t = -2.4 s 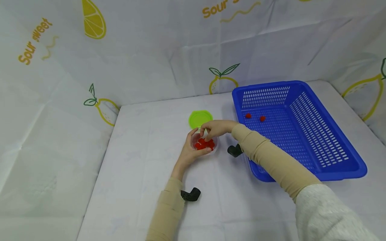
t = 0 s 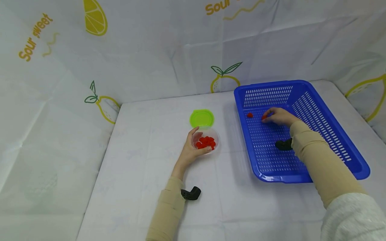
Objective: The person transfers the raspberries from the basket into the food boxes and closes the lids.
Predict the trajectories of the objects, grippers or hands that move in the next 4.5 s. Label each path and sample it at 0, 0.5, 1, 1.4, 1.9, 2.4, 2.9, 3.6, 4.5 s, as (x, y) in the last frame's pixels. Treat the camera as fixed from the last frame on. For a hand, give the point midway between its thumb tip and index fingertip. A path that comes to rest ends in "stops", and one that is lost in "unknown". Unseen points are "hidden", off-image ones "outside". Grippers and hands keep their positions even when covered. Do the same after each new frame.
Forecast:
red raspberry: (264, 118) (263, 118) (260, 115) (258, 106) (246, 98) (217, 108) (201, 123) (199, 134) (199, 138)
right hand: (269, 119) (268, 120) (264, 116) (261, 108) (249, 99) (221, 110) (206, 125) (204, 136) (204, 136)

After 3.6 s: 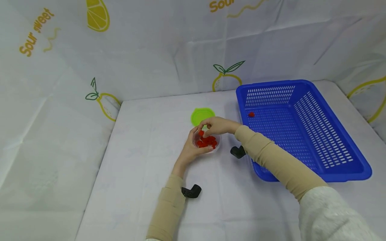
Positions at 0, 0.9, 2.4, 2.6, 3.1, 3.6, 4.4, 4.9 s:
red raspberry: (251, 114) (251, 114) (251, 114) (251, 114) (251, 114) (252, 115) (253, 117) (252, 107)
right hand: (205, 135) (206, 135) (252, 102) (257, 105) (258, 111) (257, 116) (258, 118) (256, 108)

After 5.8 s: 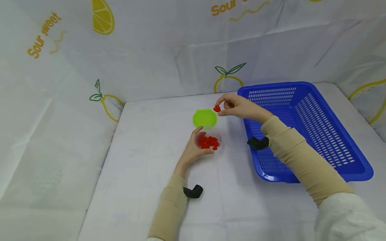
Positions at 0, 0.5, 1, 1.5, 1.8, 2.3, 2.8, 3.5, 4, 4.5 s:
red raspberry: (217, 108) (207, 124) (206, 135) (210, 139) (210, 139) hidden hidden hidden hidden hidden
left hand: (212, 138) (213, 138) (213, 139) (212, 138) (212, 138) (209, 135) (206, 134) (191, 112) (195, 115) (196, 118)
right hand: (222, 111) (212, 126) (211, 136) (214, 140) (215, 142) (215, 138) (216, 120) (222, 104) (221, 113) (220, 115)

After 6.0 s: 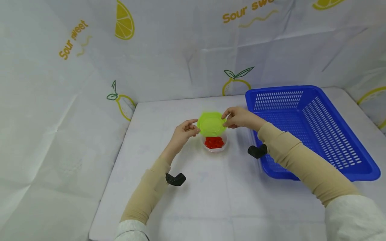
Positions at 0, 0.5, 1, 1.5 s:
green plastic lid: (212, 125) (214, 136) stops
left hand: (203, 126) (206, 137) stops
right hand: (228, 122) (230, 135) stops

